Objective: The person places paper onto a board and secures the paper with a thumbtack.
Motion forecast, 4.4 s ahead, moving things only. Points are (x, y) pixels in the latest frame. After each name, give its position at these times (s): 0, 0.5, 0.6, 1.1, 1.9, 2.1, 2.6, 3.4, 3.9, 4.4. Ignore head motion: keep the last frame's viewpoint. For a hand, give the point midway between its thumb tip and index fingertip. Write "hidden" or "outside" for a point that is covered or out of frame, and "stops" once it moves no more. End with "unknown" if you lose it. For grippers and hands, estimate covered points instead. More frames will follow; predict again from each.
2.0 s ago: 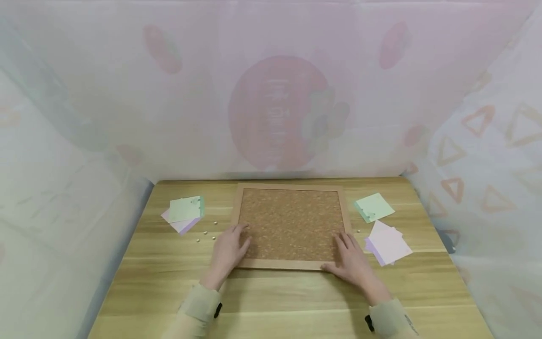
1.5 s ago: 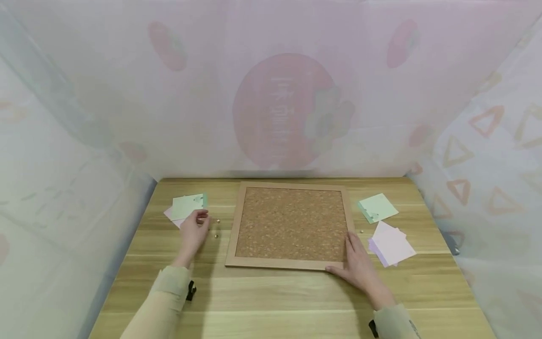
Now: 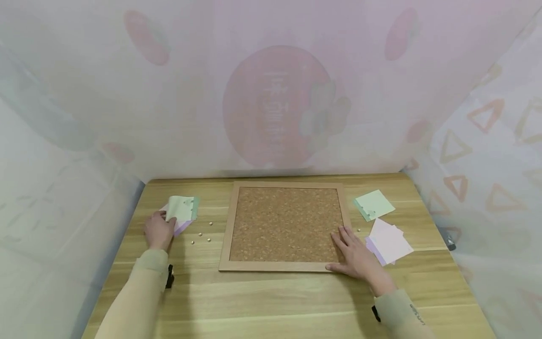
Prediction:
green note paper: (182, 208) (178, 209) (178, 208) (173, 198) (214, 203) (223, 206) (238, 206) (251, 205) stops
left hand: (163, 216) (159, 215) (158, 213) (157, 204) (196, 200) (204, 200) (220, 200) (234, 196) (237, 194) (238, 192)

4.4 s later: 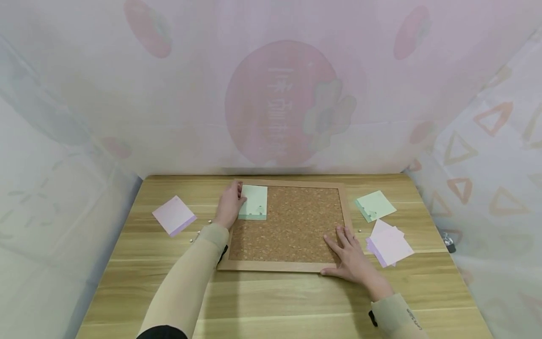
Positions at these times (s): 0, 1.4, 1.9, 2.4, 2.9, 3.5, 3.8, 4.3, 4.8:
left hand: (238, 190) (244, 205) stops

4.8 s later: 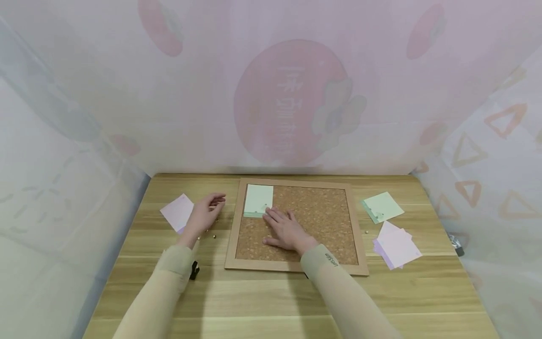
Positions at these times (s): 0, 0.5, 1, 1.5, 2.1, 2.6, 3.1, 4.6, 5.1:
left hand: (219, 198) (208, 215) (210, 219) (211, 220) (211, 220) (211, 219) (211, 214) (211, 216) (214, 208)

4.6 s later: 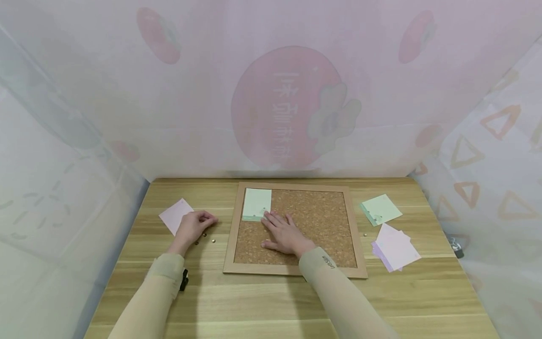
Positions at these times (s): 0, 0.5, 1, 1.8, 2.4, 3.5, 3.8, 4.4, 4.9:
gold thumbtack: (216, 220) (221, 214) (227, 209) (241, 206) (250, 205) stops
left hand: (209, 219) (213, 212) (220, 207) (232, 204) (242, 204) (244, 201) stops

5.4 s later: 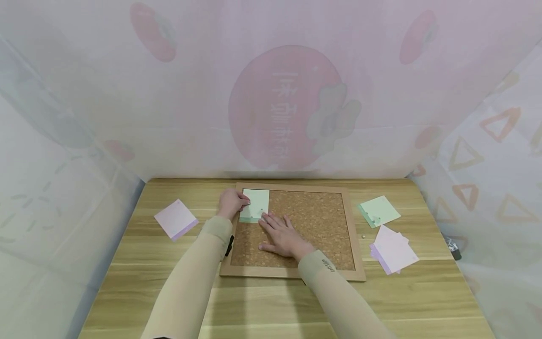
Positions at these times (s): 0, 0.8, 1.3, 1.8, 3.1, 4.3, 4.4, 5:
left hand: (242, 201) (242, 201) (242, 201) (242, 201) (242, 200) (228, 211) stops

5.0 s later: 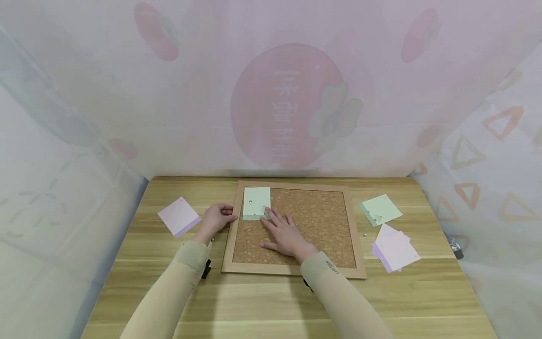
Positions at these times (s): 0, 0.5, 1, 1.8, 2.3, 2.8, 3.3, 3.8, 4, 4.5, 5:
pink and purple note paper: (179, 217) (179, 217) (179, 217) (179, 217) (179, 215) (179, 216) (181, 215) (204, 211) (219, 219) (240, 231) (250, 237)
left hand: (229, 213) (229, 212) (223, 211) (183, 209) (164, 221) (165, 224) (163, 220) (189, 217) (204, 224) (223, 234) (233, 241)

